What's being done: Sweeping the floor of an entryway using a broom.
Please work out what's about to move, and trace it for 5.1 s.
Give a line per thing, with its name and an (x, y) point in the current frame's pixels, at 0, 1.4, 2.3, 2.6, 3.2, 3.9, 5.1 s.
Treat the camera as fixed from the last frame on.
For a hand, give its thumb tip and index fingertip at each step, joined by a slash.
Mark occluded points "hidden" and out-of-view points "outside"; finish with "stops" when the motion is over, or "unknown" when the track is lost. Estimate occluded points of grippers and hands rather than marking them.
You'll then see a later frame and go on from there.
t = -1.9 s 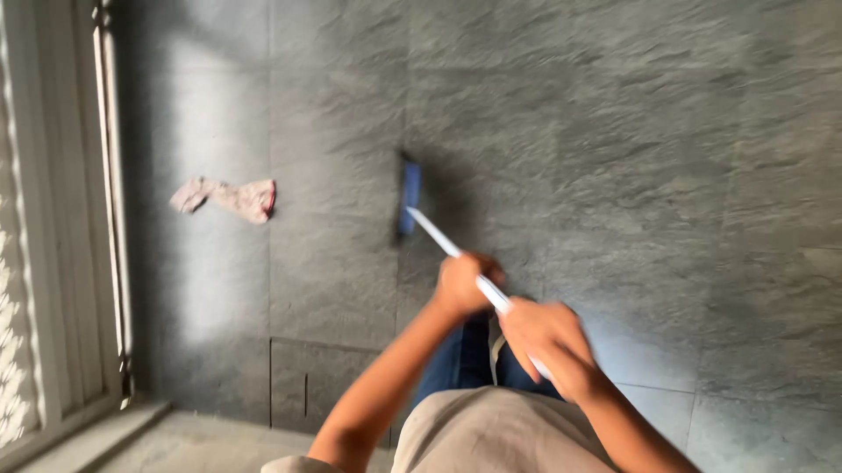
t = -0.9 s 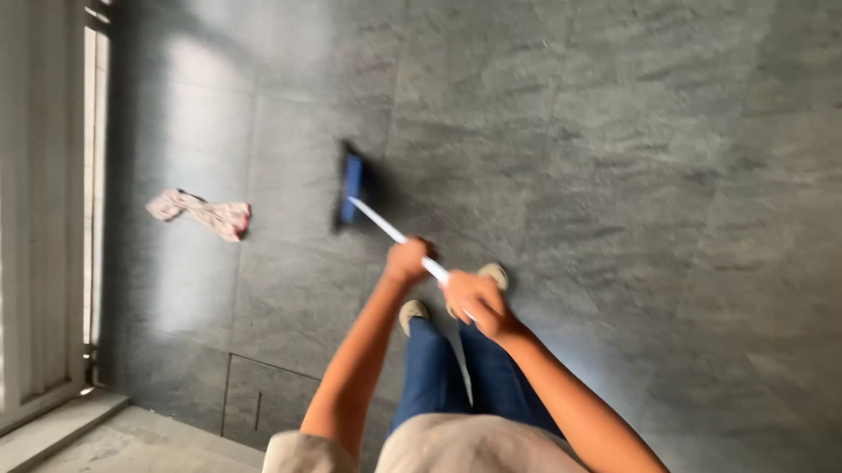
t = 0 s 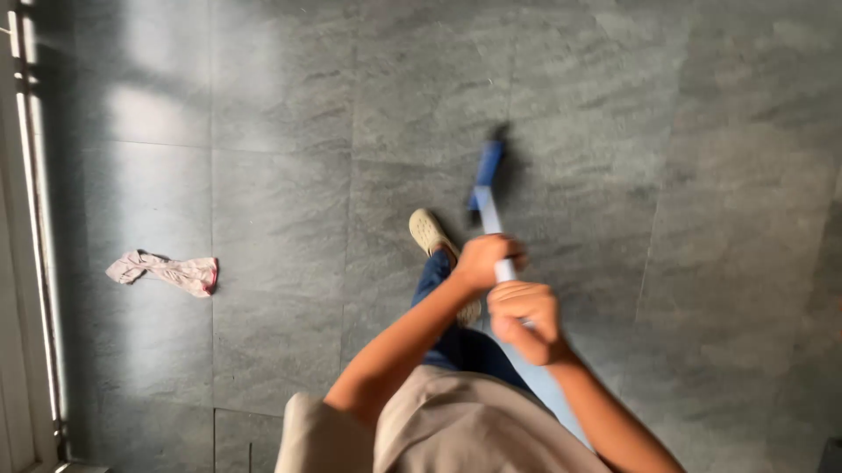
blue broom with white handle: (491, 219) outside outside outside outside outside outside
left hand: (517, 268)/(508, 264) (447, 33)/(441, 35) outside outside outside outside outside
right hand: (498, 325)/(509, 331) outside outside outside outside outside outside

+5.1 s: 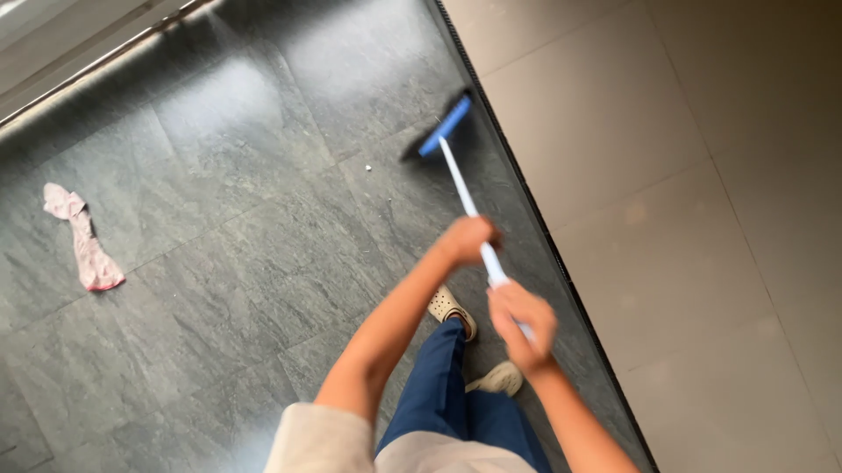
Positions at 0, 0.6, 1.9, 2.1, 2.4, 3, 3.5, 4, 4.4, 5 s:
blue broom with white handle: (464, 197) (440, 130) (297, 87) (235, 9) (209, 70) (235, 42) (228, 224) (191, 247) (94, 327) (78, 364)
left hand: (495, 252)/(490, 247) (476, 181)/(473, 181) (351, 47)/(352, 51) outside/(317, 4) (302, 42)/(306, 52) (291, 11)/(295, 26) (271, 154)/(282, 166) (219, 184)/(235, 195) (145, 262)/(145, 268) (123, 300)/(128, 305)
right hand: (500, 315)/(495, 313) (458, 212)/(466, 220) outside outside outside outside (241, 100)/(230, 98) (186, 229)/(192, 220) (114, 334)/(116, 319) (23, 342)/(29, 332)

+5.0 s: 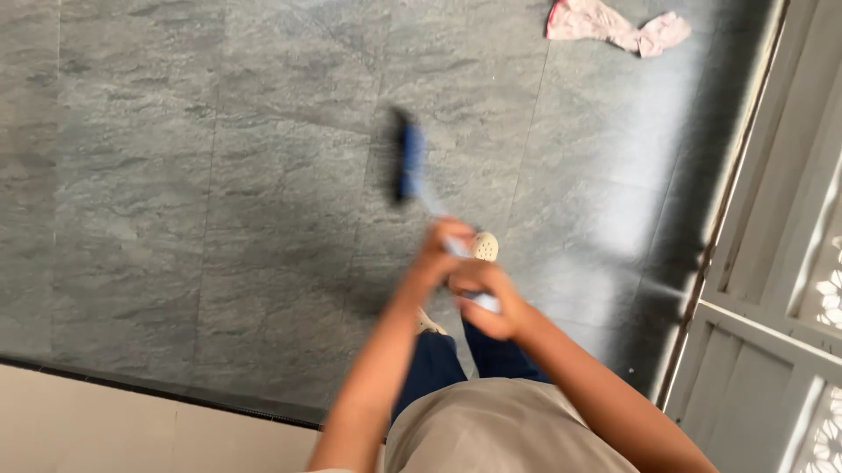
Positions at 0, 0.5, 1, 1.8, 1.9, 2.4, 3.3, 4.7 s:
blue broom with white handle: (434, 210) (511, 133) outside outside outside outside outside outside
pink patterned cloth: (616, 28) (616, 28) (616, 28) (616, 28) (616, 28) outside (679, 13) (679, 13)
left hand: (471, 243)/(464, 243) (547, 185)/(540, 185) (443, 52)/(430, 50) outside outside outside outside outside
right hand: (460, 305)/(468, 300) (531, 246)/(538, 238) (433, 14)/(448, 25) outside outside outside outside outside

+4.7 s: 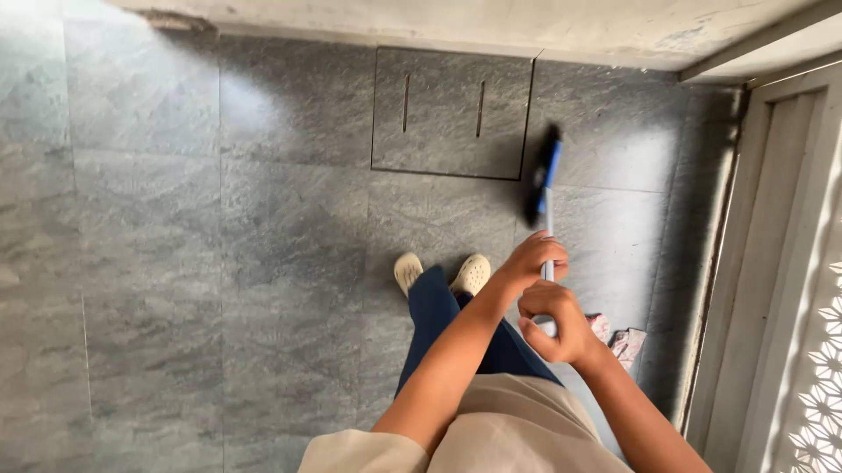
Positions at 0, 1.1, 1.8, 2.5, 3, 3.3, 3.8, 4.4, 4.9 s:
blue broom with white handle: (549, 223) (603, 40) (576, 38) (790, 30) outside outside outside outside (800, 158)
left hand: (561, 270)/(548, 268) (573, 119)/(563, 111) (555, 108)/(536, 102) (716, 127)/(702, 120) (792, 104)/(787, 96) (797, 84)/(792, 70) (779, 73)/(775, 59) (765, 68)/(763, 49) (714, 165)/(719, 151)
right hand: (529, 331)/(540, 326) (523, 72)/(532, 84) (622, 78)/(625, 93) outside outside outside outside outside (825, 79)/(799, 99)

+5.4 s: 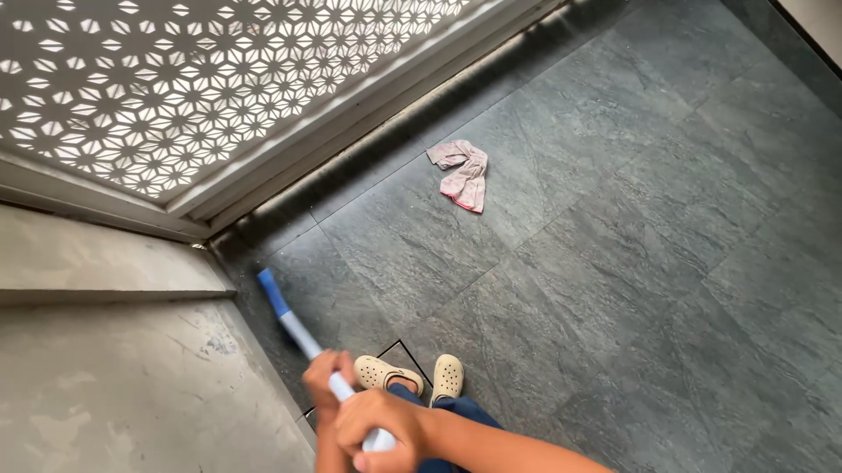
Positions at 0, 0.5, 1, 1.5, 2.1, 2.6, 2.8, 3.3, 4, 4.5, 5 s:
blue broom with white handle: (305, 342) (393, 301) (356, 325) (375, 282) (180, 278) (183, 210) (190, 222) (196, 188) (182, 207) (262, 137) (275, 158)
left hand: (348, 355)/(339, 372) (437, 314)/(432, 318) (406, 339)/(403, 356) (435, 298)/(429, 303) (263, 278)/(255, 290) (267, 225)/(264, 234) (262, 230)/(258, 239) (278, 212)/(274, 221) (259, 227)/(254, 238) (333, 180)/(323, 187) (330, 202)/(324, 202)
right hand: (362, 466)/(376, 450) (446, 378)/(457, 368) (456, 452)/(458, 431) (419, 358)/(430, 344) (219, 323)/(240, 315) (201, 222)/(242, 235) (210, 209)/(238, 219) (233, 165)/(264, 190) (210, 195)/(241, 217) (241, 154)/(275, 183) (288, 168)/(300, 195)

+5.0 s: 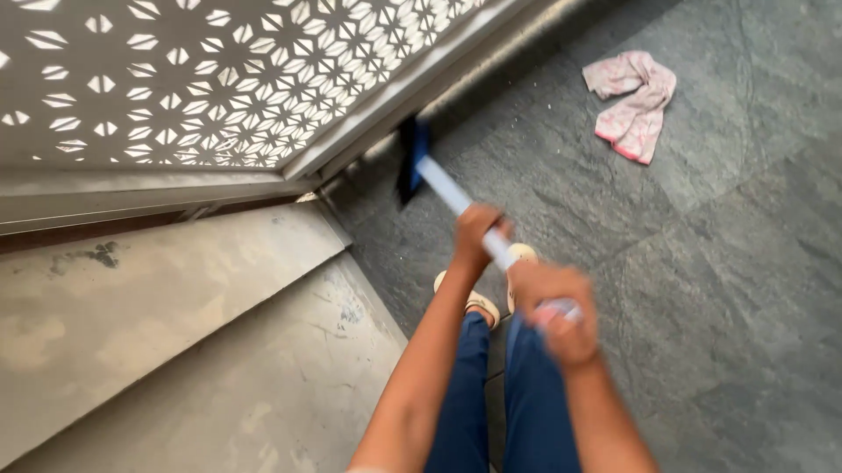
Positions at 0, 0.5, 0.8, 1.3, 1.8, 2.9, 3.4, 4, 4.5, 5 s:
blue broom with white handle: (455, 198) (422, 261) (489, 183) (517, 241) (661, 117) (682, 384) (587, 405) outside (522, 178) (696, 30)
left hand: (504, 228)/(496, 229) (479, 272)/(467, 284) (530, 218)/(519, 220) (589, 246)/(571, 262) (704, 152)/(682, 158) (719, 281)/(698, 296) (587, 308)/(576, 334) outside (538, 200)/(526, 203) (779, 59)/(737, 87)
right hand: (546, 322)/(536, 324) (550, 394)/(550, 384) (585, 305)/(576, 306) outside/(783, 427) outside unknown

